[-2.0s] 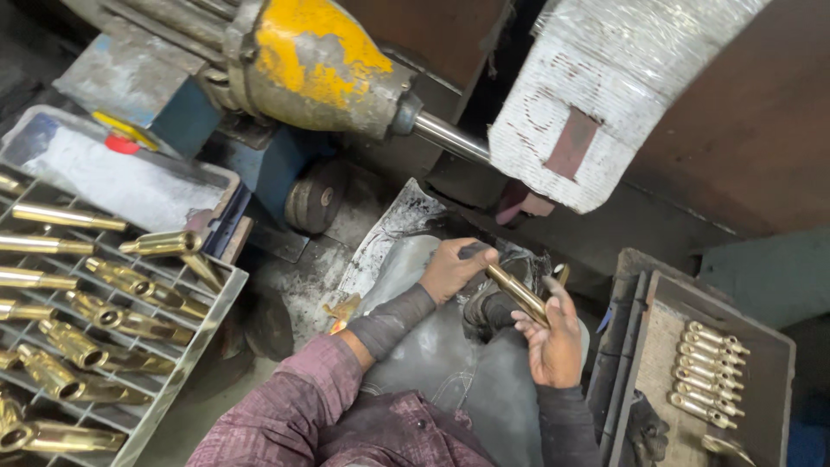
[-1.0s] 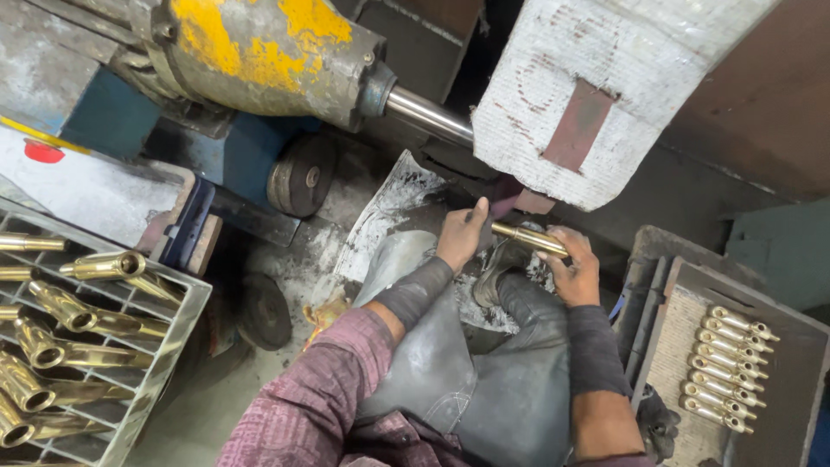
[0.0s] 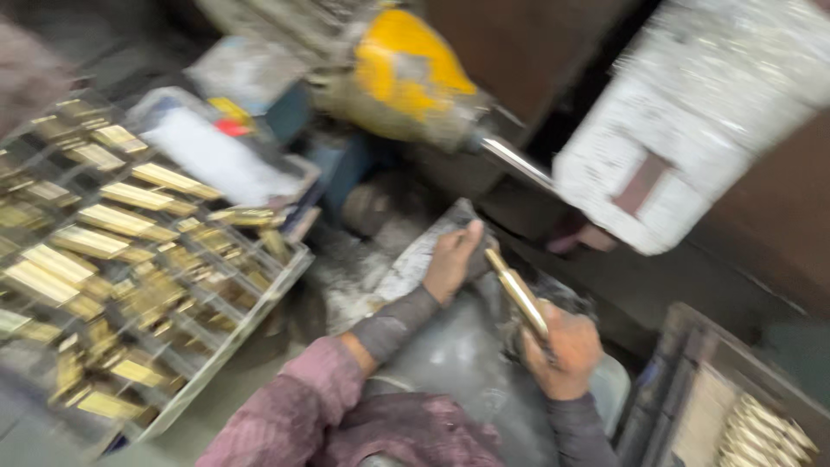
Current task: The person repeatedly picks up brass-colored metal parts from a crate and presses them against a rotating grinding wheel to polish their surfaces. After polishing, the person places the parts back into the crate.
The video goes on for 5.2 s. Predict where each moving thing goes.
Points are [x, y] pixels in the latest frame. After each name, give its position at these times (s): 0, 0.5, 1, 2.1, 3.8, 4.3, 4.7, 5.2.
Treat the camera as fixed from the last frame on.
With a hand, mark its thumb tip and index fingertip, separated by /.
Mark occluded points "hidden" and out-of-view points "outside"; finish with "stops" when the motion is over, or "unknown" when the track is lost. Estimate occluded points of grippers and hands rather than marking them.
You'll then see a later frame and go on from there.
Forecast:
brass lever-shaped part: [521, 298] [313, 176] [80, 103] [39, 131] [51, 147] [51, 147] hidden hidden
brass lever-shaped part: [80, 147] [80, 147] [80, 147] hidden hidden [462, 234] [580, 313] [587, 287]
small dark pad: [476, 253] [216, 324] outside outside outside [395, 239] [539, 283] [544, 274]
left hand: [474, 225]/[482, 254] [147, 346]/[177, 347] outside outside outside [393, 206]/[400, 211] [542, 247]/[556, 273] [547, 243]/[555, 270]
right hand: [526, 328]/[542, 302] [329, 197]/[342, 187] [112, 122]/[129, 113] [50, 148]/[70, 129] unknown

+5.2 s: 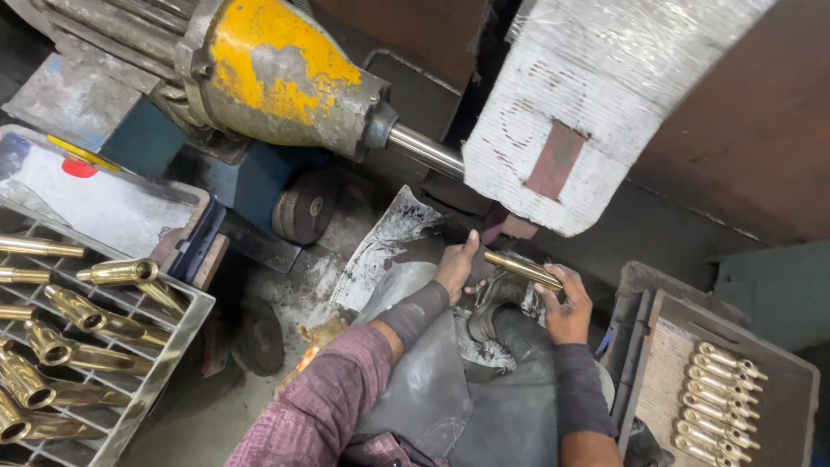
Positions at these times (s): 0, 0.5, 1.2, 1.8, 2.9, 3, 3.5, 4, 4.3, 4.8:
left hand: [475, 230]/[489, 256] [478, 226]/[481, 253] stops
right hand: [540, 286]/[549, 270] [531, 282]/[540, 262] [564, 294]/[542, 269] [541, 270]/[547, 268] [532, 277]/[537, 260] [534, 273]/[536, 260] [561, 282]/[540, 265] [545, 271]/[541, 262] [533, 265]/[532, 276] [532, 275]/[541, 259]

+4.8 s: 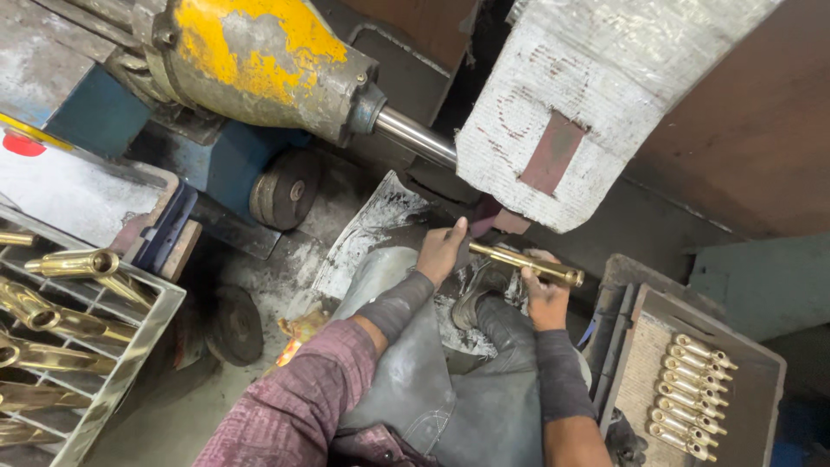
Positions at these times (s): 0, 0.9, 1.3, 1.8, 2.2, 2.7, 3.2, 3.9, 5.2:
brass lever-shaped part: [525, 263] [508, 257] [506, 260] [510, 265] [508, 279] [177, 271] outside outside outside
brass lever-shaped part: hidden hidden hidden hidden outside outside outside hidden [74, 126]
small dark pad: [460, 246] [464, 248] [466, 247] [467, 249] [318, 309] [51, 417] outside outside outside
left hand: [465, 220]/[468, 244] [467, 221]/[464, 243] [466, 221]/[463, 246] [466, 219]/[464, 247] [452, 203]/[460, 240] [185, 327]/[215, 338] outside outside outside
right hand: [522, 268]/[532, 251] [511, 272]/[526, 252] [522, 275]/[528, 253] [523, 267]/[521, 257] [521, 271]/[511, 272] [267, 263]/[270, 228] outside outside [84, 160]/[87, 130]

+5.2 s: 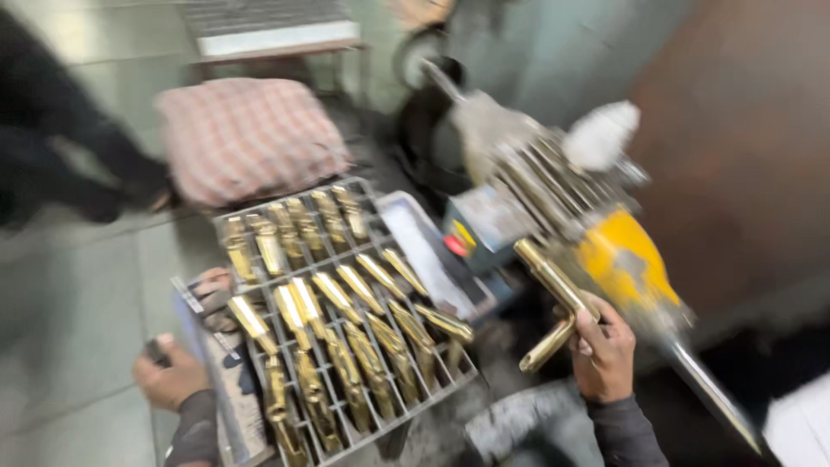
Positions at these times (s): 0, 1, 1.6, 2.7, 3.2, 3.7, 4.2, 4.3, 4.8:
brass lever-shaped part: [558, 285] outside outside outside outside outside outside stops
small dark pad: [157, 352] outside outside stops
left hand: [169, 328]/[163, 343] outside outside stops
right hand: [580, 313]/[572, 294] outside outside outside outside outside outside outside outside

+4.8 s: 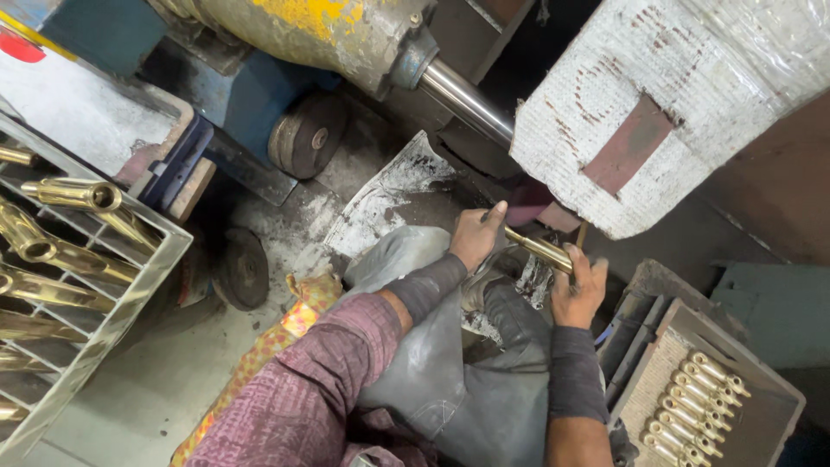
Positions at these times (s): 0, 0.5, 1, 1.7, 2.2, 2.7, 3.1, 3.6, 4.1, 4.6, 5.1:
brass lever-shaped part: [539, 250] [542, 252] [534, 259] [533, 293] [539, 257] [548, 267] [556, 264] [541, 248] [538, 248] [230, 99] outside
small dark pad: [497, 232] [496, 230] [491, 233] [492, 258] [496, 236] [493, 230] [495, 231] [495, 232] hidden hidden hidden
left hand: [505, 203]/[494, 230] [505, 203]/[498, 232] [500, 192]/[490, 223] [503, 220]/[508, 252] [508, 193]/[498, 231] [504, 196]/[497, 230] [503, 198]/[494, 231] [504, 199]/[497, 230] [491, 170]/[491, 217] [254, 291]/[261, 303] outside/[9, 456]
right hand: [561, 267]/[569, 250] [548, 265]/[560, 247] [548, 249]/[536, 258] [539, 323]/[562, 308] [546, 274]/[559, 255] [575, 255]/[550, 251] [568, 281]/[566, 256] [559, 258]/[573, 241] [540, 267]/[547, 261] [276, 150]/[296, 127] outside

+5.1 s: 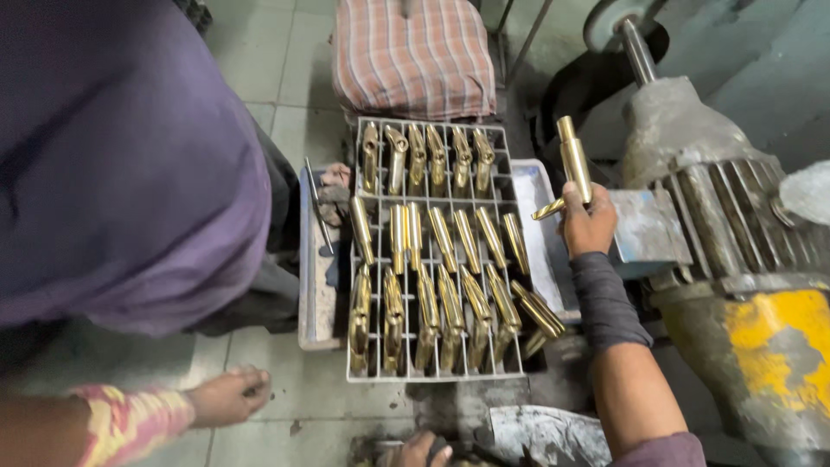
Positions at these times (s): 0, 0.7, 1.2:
brass lever-shaped part: [573, 161] [509, 142] [506, 150]
left hand: [284, 365]/[301, 365] [246, 358]/[267, 354] [286, 348]/[304, 350]
right hand: [569, 184]/[571, 189] [504, 142]/[518, 152] [521, 164]/[527, 163]

